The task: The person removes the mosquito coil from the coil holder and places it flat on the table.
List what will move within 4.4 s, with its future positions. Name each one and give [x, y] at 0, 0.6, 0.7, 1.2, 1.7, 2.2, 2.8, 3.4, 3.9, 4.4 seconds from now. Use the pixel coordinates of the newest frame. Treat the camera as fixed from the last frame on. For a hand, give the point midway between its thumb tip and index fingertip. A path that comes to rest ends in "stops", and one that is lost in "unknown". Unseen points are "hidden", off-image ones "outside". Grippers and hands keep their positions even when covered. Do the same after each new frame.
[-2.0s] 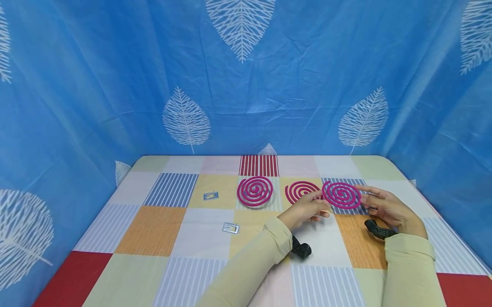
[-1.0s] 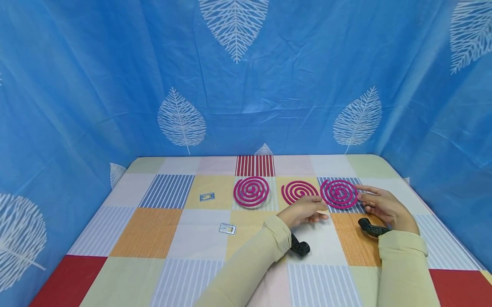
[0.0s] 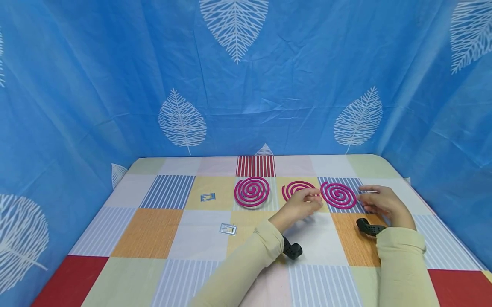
left hand: [325, 199] [322, 197] [320, 196] [313, 188] [302, 183] [287, 180] [270, 179] [250, 175] [245, 179] [240, 185]
right hand: [363, 193] [349, 183] [347, 180] [339, 175] [336, 170] [322, 169] [306, 175] [292, 184] [283, 187] [276, 187]

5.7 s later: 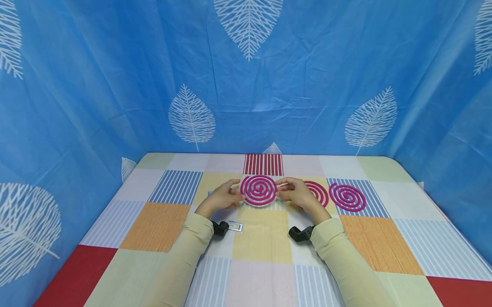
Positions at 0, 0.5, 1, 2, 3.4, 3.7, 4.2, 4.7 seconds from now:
pink spiral mosquito coil: [259, 190] [259, 189] [258, 187] [259, 177] [273, 174] [279, 177] [289, 188] [299, 198]
left hand: [244, 189] [244, 190] [244, 187] [245, 178] [257, 174] [262, 176] [272, 188] [284, 198]
right hand: [277, 190] [278, 189] [277, 187] [279, 177] [293, 172] [297, 175] [308, 184] [319, 193]

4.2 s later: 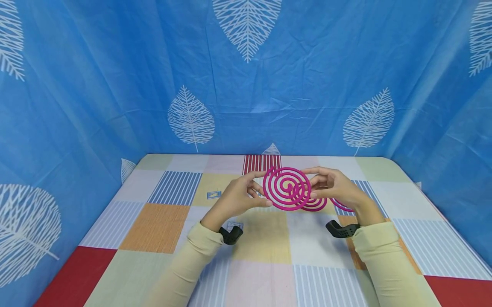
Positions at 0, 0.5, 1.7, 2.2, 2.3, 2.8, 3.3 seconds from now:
pink spiral mosquito coil: [288, 188] [297, 198] [313, 220] [314, 224] [315, 225] [316, 230] [316, 230]
left hand: [271, 188] [282, 198] [297, 220] [299, 224] [299, 224] [300, 229] [298, 230]
right hand: [306, 185] [317, 193] [328, 213] [330, 217] [330, 218] [331, 223] [332, 223]

